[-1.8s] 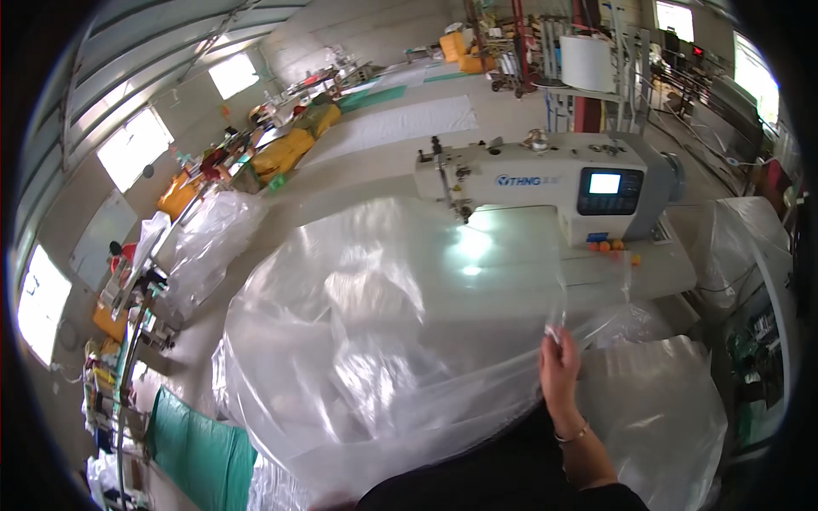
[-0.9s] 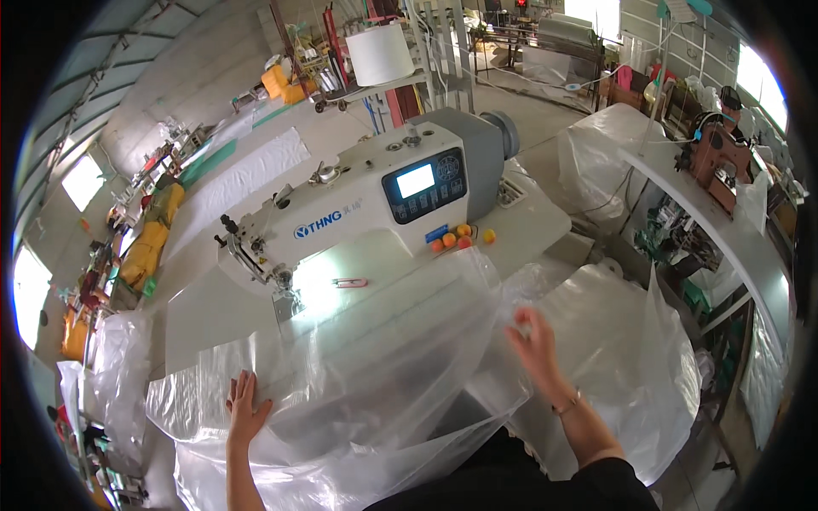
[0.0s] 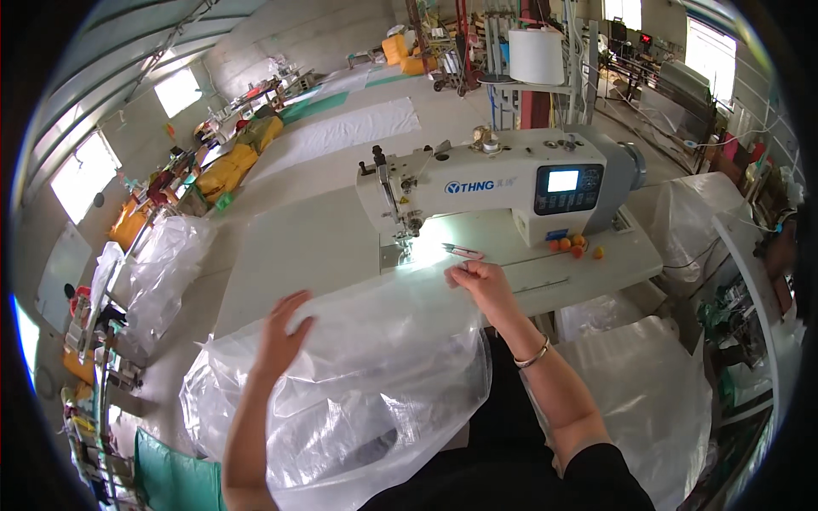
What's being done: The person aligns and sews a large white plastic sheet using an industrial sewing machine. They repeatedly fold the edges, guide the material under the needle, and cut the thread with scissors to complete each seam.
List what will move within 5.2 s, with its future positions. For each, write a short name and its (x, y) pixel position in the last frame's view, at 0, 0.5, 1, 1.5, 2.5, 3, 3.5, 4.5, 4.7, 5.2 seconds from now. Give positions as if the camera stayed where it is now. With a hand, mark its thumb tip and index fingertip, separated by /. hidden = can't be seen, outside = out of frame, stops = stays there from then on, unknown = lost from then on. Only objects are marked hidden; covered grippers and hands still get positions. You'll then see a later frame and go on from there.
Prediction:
large translucent white plastic sheet: (348, 377) (365, 376) (362, 377) (360, 381) (343, 399) (342, 399) (341, 398) (324, 378) (317, 369) (312, 362)
left hand: (313, 320)/(309, 296) (454, 262)/(448, 263) (449, 261)/(446, 264) (446, 258)/(443, 264) (418, 277)/(413, 283) (414, 272)/(410, 284) (413, 270)/(404, 272) (417, 297)/(414, 270) (413, 294)/(412, 268) (412, 287)/(410, 265)
right hand: (454, 271)/(446, 273) (468, 263)/(464, 269) (469, 264)/(464, 265) (457, 288)/(450, 275) (450, 384)/(448, 358) (422, 290)/(422, 276) (427, 308)/(424, 295) (424, 269)/(418, 266) (422, 266)/(418, 262) (426, 229)/(425, 238)

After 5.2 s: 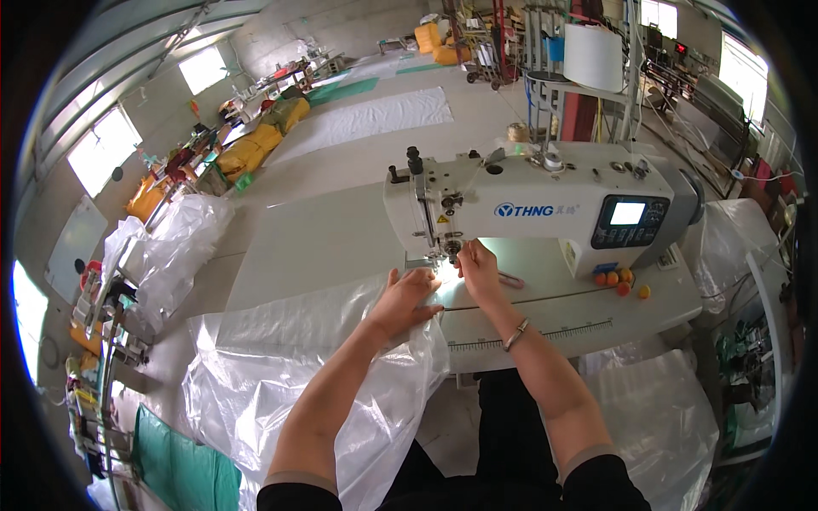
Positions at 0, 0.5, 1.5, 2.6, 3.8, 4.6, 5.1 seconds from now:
large translucent white plastic sheet: (322, 383) (324, 383) (323, 392) (317, 421) (324, 432) (314, 417) (315, 404)
left hand: (439, 310)/(439, 283) (437, 310)/(438, 286) (425, 309)/(426, 284) (334, 486)/(348, 471) (419, 493)/(424, 476) (441, 478)/(435, 475) (445, 485)/(437, 484)
right hand: (462, 245)/(458, 255) (463, 241)/(463, 254) (461, 290)/(459, 298) (411, 470)/(407, 464) outside/(439, 507) (395, 420)/(390, 426) (447, 318)/(457, 316)

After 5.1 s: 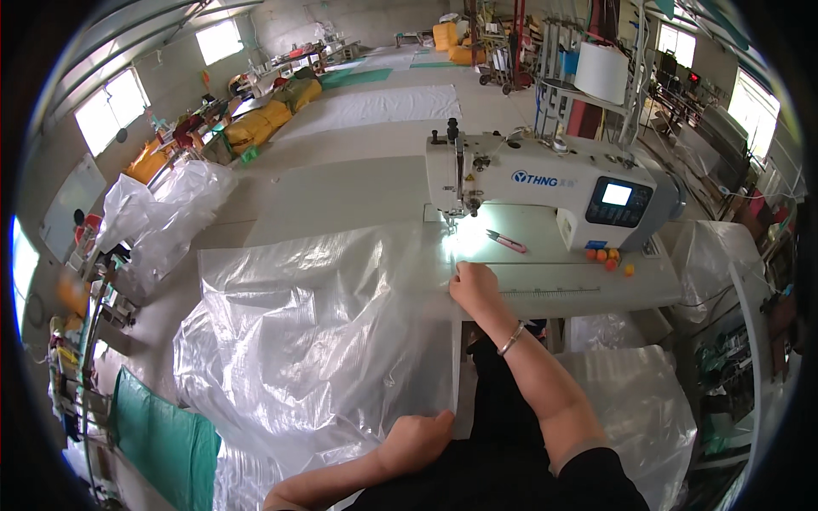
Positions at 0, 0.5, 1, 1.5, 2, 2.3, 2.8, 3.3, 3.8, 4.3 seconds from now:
large translucent white plastic sheet: (326, 345) (324, 331) (323, 316) (324, 329) (328, 305) (327, 300) (330, 317) (316, 338) (318, 342) (333, 367)
left hand: (448, 430)/(441, 429) (433, 401)/(426, 399) (446, 346)/(442, 346) (450, 301)/(458, 286) (438, 276)/(445, 265) (435, 241)/(438, 234) (386, 370)/(382, 322) (362, 408)/(377, 391) (349, 414)/(347, 412) (425, 428)/(420, 426)
right hand: (454, 276)/(463, 275) (452, 280)/(459, 272) (455, 262)/(458, 258) (456, 307)/(459, 301) (446, 290)/(449, 280) (445, 263)/(448, 256) (421, 354)/(430, 351) (398, 387)/(400, 364) (396, 394)/(390, 386) (431, 472)/(425, 471)

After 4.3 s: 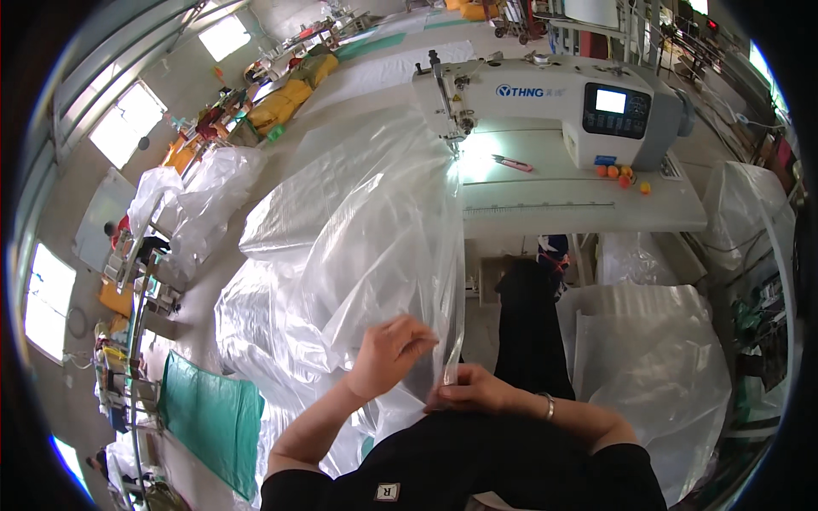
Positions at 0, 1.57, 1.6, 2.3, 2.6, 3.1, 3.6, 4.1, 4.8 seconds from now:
large translucent white plastic sheet: (343, 281) (345, 259) (345, 258) (340, 251) (340, 244) (342, 239) (346, 246) (351, 252) (347, 230)
left hand: (429, 338)/(423, 335) (459, 371)/(453, 370) (457, 371)/(452, 369) (441, 368)/(438, 363) (439, 348)/(436, 346) (447, 297)/(442, 297) (487, 291)/(482, 289) (483, 210)/(482, 194) (455, 200)/(459, 190)
right hand: (439, 392)/(435, 393) (471, 188)/(474, 190) (471, 185)/(476, 186) (470, 198)/(472, 192) (470, 193)/(470, 187) (468, 190)/(470, 188) (477, 201)/(480, 197) (486, 235)/(486, 215) (462, 221)/(467, 204)

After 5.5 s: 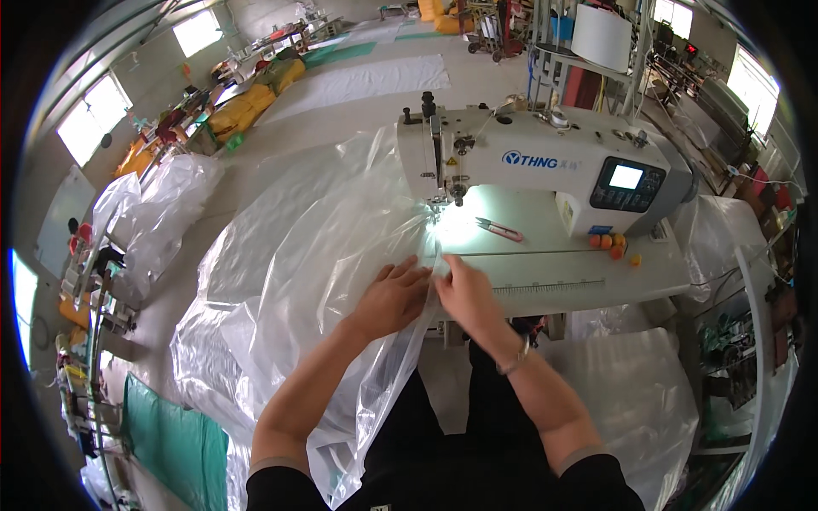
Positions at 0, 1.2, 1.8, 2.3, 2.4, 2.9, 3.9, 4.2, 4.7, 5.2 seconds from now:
large translucent white plastic sheet: (307, 300) (308, 316) (313, 300) (312, 290) (312, 290) (314, 294) (318, 287) (317, 292) (330, 338) (313, 338)
left hand: (419, 304)/(432, 280) (458, 336)/(455, 331) (433, 292)/(440, 280) (434, 243)/(438, 236) (435, 243)/(439, 234) (353, 228)/(372, 215) (350, 207)/(356, 176) (328, 213)/(341, 187) (310, 339)/(320, 318) (317, 408)/(319, 392)
right hand: (435, 280)/(445, 275) (452, 287)/(460, 281) (436, 313)/(443, 286) (434, 269)/(440, 257) (437, 267)/(441, 261) (437, 258)/(442, 245) (442, 256)/(441, 250) (439, 253)/(439, 249) (457, 224)/(464, 226) (419, 357)/(424, 361)

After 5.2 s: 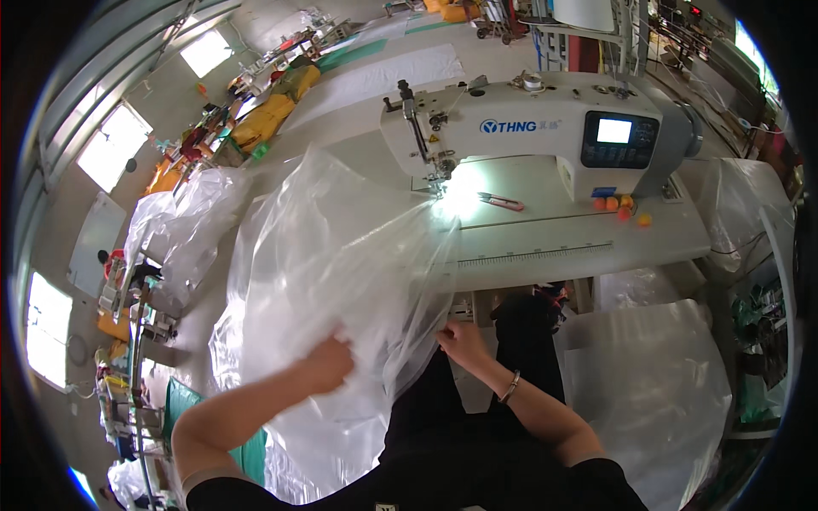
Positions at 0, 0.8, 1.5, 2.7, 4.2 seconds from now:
large translucent white plastic sheet: (332, 319) (327, 291) (324, 286) (338, 313) (339, 294)
left hand: (337, 385)/(339, 370) (320, 314)/(320, 294) (391, 409)/(391, 404) (426, 415)/(429, 400) (435, 219)/(444, 212)
right hand: (433, 333)/(440, 337) (453, 345)/(467, 347) (347, 281)/(356, 256) (430, 366)/(421, 373) (447, 221)/(449, 217)

